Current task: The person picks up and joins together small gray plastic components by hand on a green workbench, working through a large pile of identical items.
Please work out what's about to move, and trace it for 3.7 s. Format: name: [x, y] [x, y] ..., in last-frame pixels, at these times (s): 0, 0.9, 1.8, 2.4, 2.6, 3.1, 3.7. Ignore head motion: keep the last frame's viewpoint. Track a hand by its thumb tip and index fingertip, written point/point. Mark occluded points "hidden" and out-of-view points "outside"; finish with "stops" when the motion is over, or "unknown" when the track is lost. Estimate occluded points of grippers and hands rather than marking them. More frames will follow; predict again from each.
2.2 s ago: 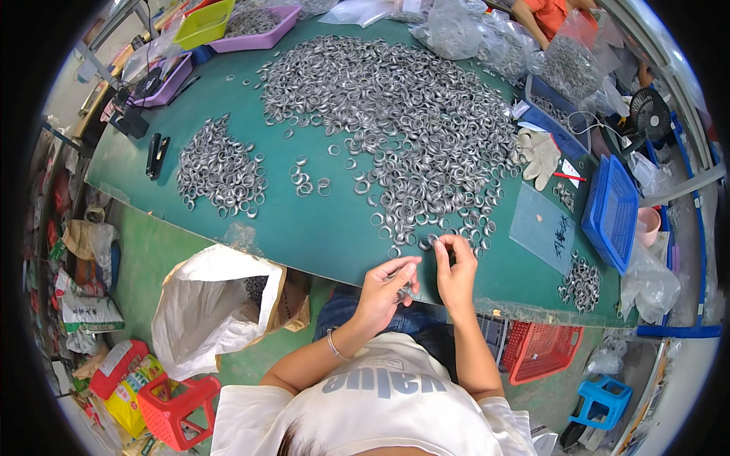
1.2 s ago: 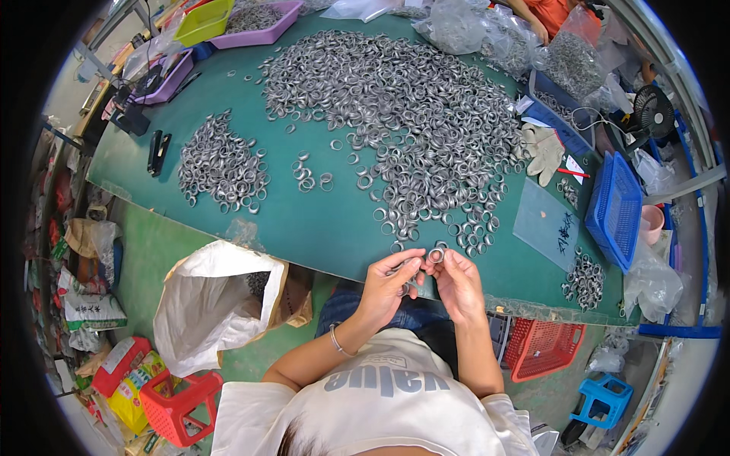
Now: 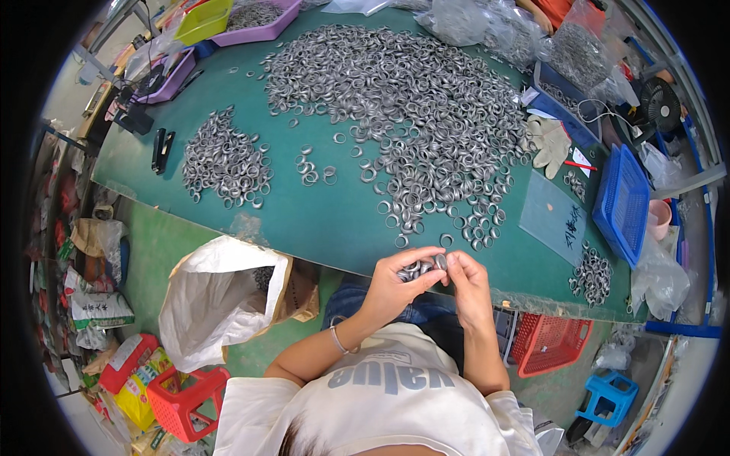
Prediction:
heap of gray plastic rings: hidden hidden hidden [415, 82] [407, 89] [410, 125] [421, 172]
left hand: [440, 275]/[442, 252] [215, 148]/[207, 140] [280, 129]/[278, 112] [402, 88]/[388, 65] [400, 95]/[388, 70] [405, 130]/[397, 107] [413, 181]/[412, 156]
right hand: [449, 255]/[438, 269] [426, 257]/[428, 262] [468, 189]/[488, 156] [428, 99]/[445, 75] [413, 101]/[425, 79] [408, 144]/[413, 112] [427, 199]/[430, 166]

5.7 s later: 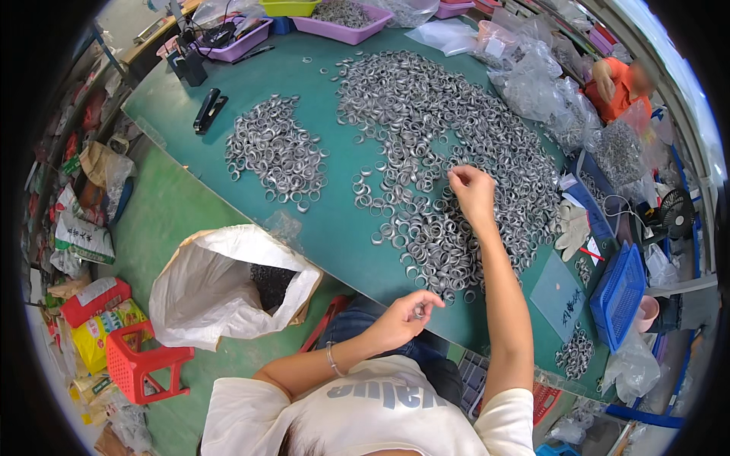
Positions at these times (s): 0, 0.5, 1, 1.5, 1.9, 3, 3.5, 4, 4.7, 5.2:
handful of gray plastic rings: [419, 311] [426, 294] [432, 309] [420, 316] [430, 315] [428, 320] [430, 323] [425, 314] [425, 306] [427, 308]
left hand: [422, 324]/[442, 305] [447, 309]/[453, 277] [436, 297]/[446, 299] [429, 299]/[444, 304] [436, 301]/[447, 306] [434, 304]/[445, 300] [438, 308]/[448, 303] [435, 303]/[444, 298] [446, 305]/[453, 293] [449, 310]/[458, 296]
right hand: [450, 178]/[450, 176] [468, 287]/[456, 291] [458, 303]/[458, 302] [485, 259]/[484, 258] [457, 300]/[456, 302] [456, 295]/[460, 296] [453, 276]/[461, 275] [468, 275]/[471, 274] [466, 302]/[469, 297] [463, 313]/[469, 308]

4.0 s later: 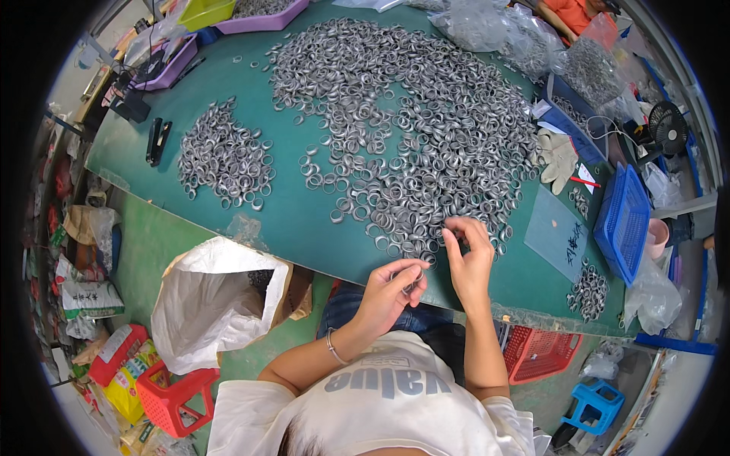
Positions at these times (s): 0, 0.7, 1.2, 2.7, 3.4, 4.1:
handful of gray plastic rings: [407, 285] [404, 277] [405, 279] [424, 301] [413, 283] [404, 276]
left hand: [416, 271]/[426, 264] [426, 271]/[433, 257] [429, 277]/[437, 260] [433, 284]/[440, 281] [419, 256]/[429, 252] [406, 250]/[421, 247]
right hand: [448, 233]/[451, 231] [448, 264]/[452, 258] [446, 278]/[451, 271] [472, 246]/[475, 244] [440, 265]/[434, 259] [444, 251]/[451, 239]

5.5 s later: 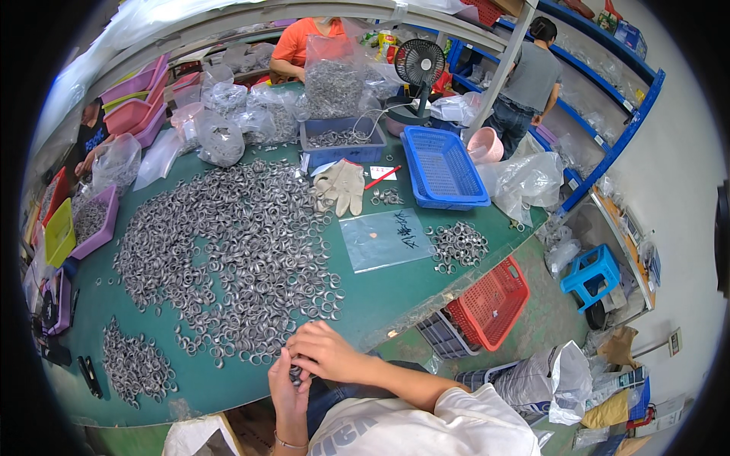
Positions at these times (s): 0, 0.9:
right hand: [297, 360]/[295, 351] [300, 325]/[294, 310]

